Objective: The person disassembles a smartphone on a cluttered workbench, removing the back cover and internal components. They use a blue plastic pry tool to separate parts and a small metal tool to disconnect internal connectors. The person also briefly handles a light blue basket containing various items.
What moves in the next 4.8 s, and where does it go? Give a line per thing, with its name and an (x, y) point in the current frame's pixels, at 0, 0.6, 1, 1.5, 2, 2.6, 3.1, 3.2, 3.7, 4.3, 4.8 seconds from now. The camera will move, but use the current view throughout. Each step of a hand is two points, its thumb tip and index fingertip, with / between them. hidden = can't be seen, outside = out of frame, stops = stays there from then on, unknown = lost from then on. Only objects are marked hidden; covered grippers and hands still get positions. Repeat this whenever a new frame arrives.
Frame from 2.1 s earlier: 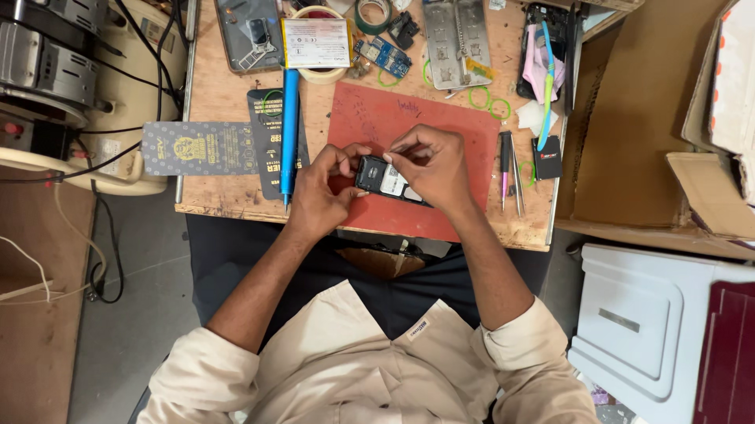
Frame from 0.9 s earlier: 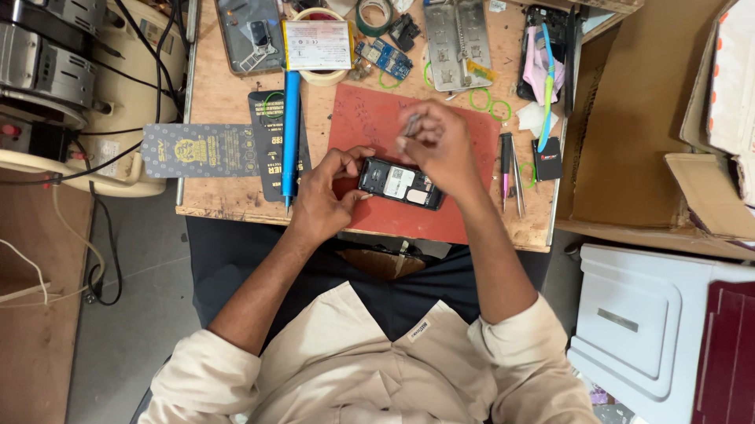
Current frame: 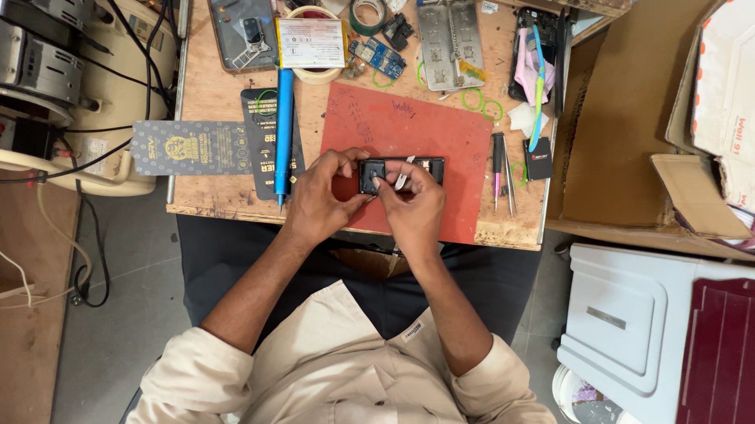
small metal pry blade: (403, 175) (408, 174) (427, 181) (403, 189) (400, 195) (402, 199) (389, 194) (384, 193) (385, 194) (384, 203) (411, 190)
left hand: (372, 197)/(344, 172) (370, 198)/(348, 172) (369, 198)/(364, 154) stops
right hand: (378, 181)/(387, 166) (395, 175)/(395, 161) (426, 177)/(422, 163) (408, 185)/(407, 178) (405, 196)/(405, 194) (405, 202)/(410, 209) (396, 194)/(400, 190) (391, 192)/(394, 188) (389, 193)/(393, 189) (389, 206)/(394, 209) (413, 190)/(417, 193)

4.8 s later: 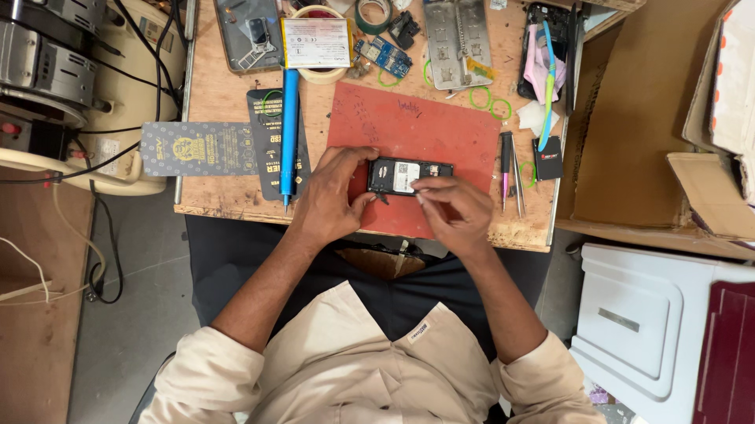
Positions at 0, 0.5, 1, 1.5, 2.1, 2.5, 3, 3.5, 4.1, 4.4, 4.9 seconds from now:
black plastic inner frame: (445, 173) (444, 182) (444, 182) (444, 182) (443, 182) (443, 183) (444, 184) (445, 185) (445, 185) (444, 185) (443, 191)
small metal pry blade: (418, 191) (460, 199) (455, 196) (448, 202) (450, 199) (450, 201) (448, 202) (449, 208) (445, 210) (452, 211) (456, 178)
left hand: (373, 199)/(374, 154) (374, 201)/(375, 152) (375, 201)/(376, 152) (374, 200)/(376, 155) (374, 199)/(375, 158) (373, 198)/(374, 158) (374, 199)/(374, 159) (373, 198)/(375, 158) (373, 198)/(376, 160) (373, 199)/(374, 161) (368, 200)/(373, 175)
right hand: (419, 191)/(423, 194) (461, 197)/(465, 190) (456, 197)/(458, 191) (455, 205)/(457, 205) (454, 200)/(457, 196) (453, 199)/(457, 195) (452, 202)/(455, 198) (450, 207)/(455, 213) (454, 212)/(468, 233) (455, 212)/(463, 221) (462, 179)/(467, 174)

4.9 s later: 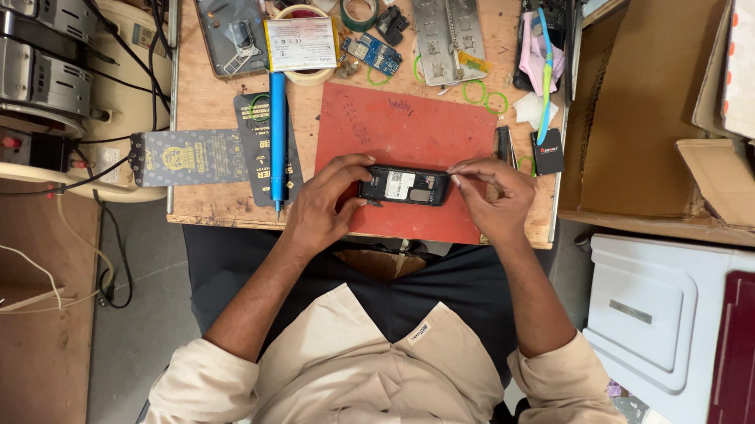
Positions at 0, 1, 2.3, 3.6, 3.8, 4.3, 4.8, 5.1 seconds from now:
black phone housing with keypad: (405, 186) (404, 188) (398, 167) (397, 171) (397, 176) (395, 176) (394, 162) (396, 165)
blue circuit board with screen: (405, 186) (404, 188) (398, 167) (401, 171) (400, 176) (399, 176) (397, 159) (398, 160)
black plastic inner frame: (438, 190) (438, 195) (426, 155) (430, 160) (460, 142) stops
small metal pry blade: (452, 175) (447, 168) hidden hidden hidden hidden (393, 191) (408, 190)
left hand: (362, 201)/(365, 177) (361, 201)/(359, 187) (371, 204)/(354, 177) (364, 193)/(347, 161) (361, 194)/(346, 162) (361, 194)/(346, 163) (369, 200)/(348, 168) (370, 201)/(349, 171)
right hand: (458, 176)/(463, 171) (451, 166)/(457, 161) (439, 160)/(446, 155) (450, 143)/(450, 138) (478, 130)/(478, 121) (419, 175)/(422, 156) (372, 192)/(380, 169) (375, 184)/(384, 174)

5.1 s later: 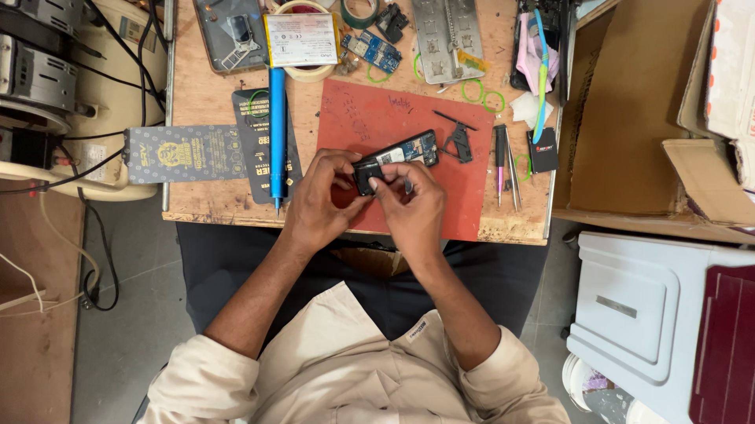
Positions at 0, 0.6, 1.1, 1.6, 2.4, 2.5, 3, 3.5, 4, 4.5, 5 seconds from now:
black phone housing with keypad: (395, 163) (399, 168) (398, 175) (398, 176) (398, 175) (398, 176) (398, 174) (397, 174) (397, 173) (402, 179) (402, 178)
blue circuit board with screen: (398, 158) (402, 162) (401, 175) (401, 176) (401, 175) (401, 176) (400, 174) (399, 174) (399, 173) (404, 179) (404, 177)
small metal pry blade: (407, 187) (408, 180) (457, 157) (433, 163) (432, 154) (432, 154) (437, 192) (438, 198) (441, 205) (453, 192) (438, 198)
right hand: (374, 181)/(383, 172) (383, 176)/(386, 167) (454, 150)/(454, 133) (438, 159)/(439, 152) (435, 151)/(436, 146) (437, 152)/(436, 147) (442, 188)/(440, 183) (439, 200)/(449, 201) (444, 205)/(454, 216) (463, 188)/(468, 193) (445, 195)/(447, 192)

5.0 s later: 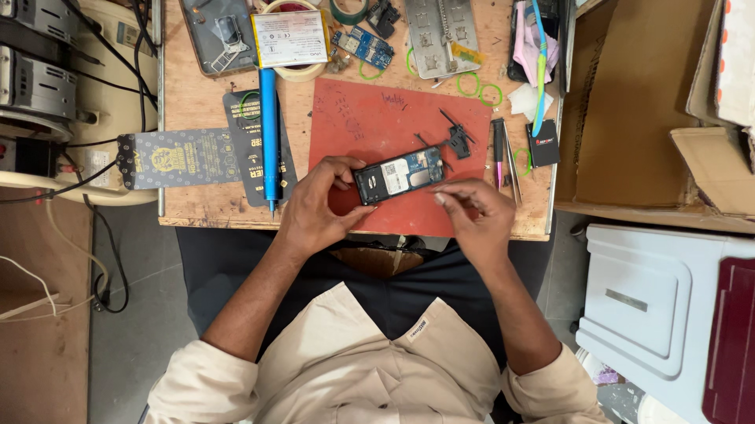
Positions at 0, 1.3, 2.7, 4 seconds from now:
small metal pry blade: (436, 196) (386, 204) (375, 201) (429, 211)
left hand: (371, 209)/(347, 180) (370, 207)/(361, 162) (369, 224)/(382, 166) (375, 207)/(375, 172)
right hand: (443, 192)/(445, 188) (393, 204)/(402, 211) (378, 204)/(379, 195) (430, 210)/(435, 206)

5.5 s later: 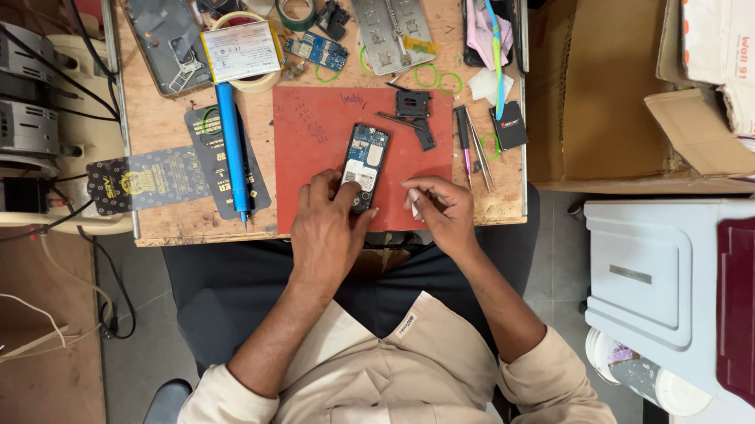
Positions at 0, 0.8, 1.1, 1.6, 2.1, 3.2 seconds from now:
blue circuit board with screen: (363, 165) (369, 173) (370, 175) (369, 177) (369, 177) (328, 147)
small metal pry blade: (414, 201) (414, 178) (389, 181) (382, 193) stops
left hand: (370, 212)/(356, 187) (355, 212)/(348, 187) (356, 217)/(350, 188) (362, 224)/(352, 187) (358, 215)/(350, 191) (296, 163)/(305, 161)
right hand: (412, 193)/(404, 185) (400, 194)/(396, 171) (387, 200)/(388, 179) (386, 206)/(380, 191) stops

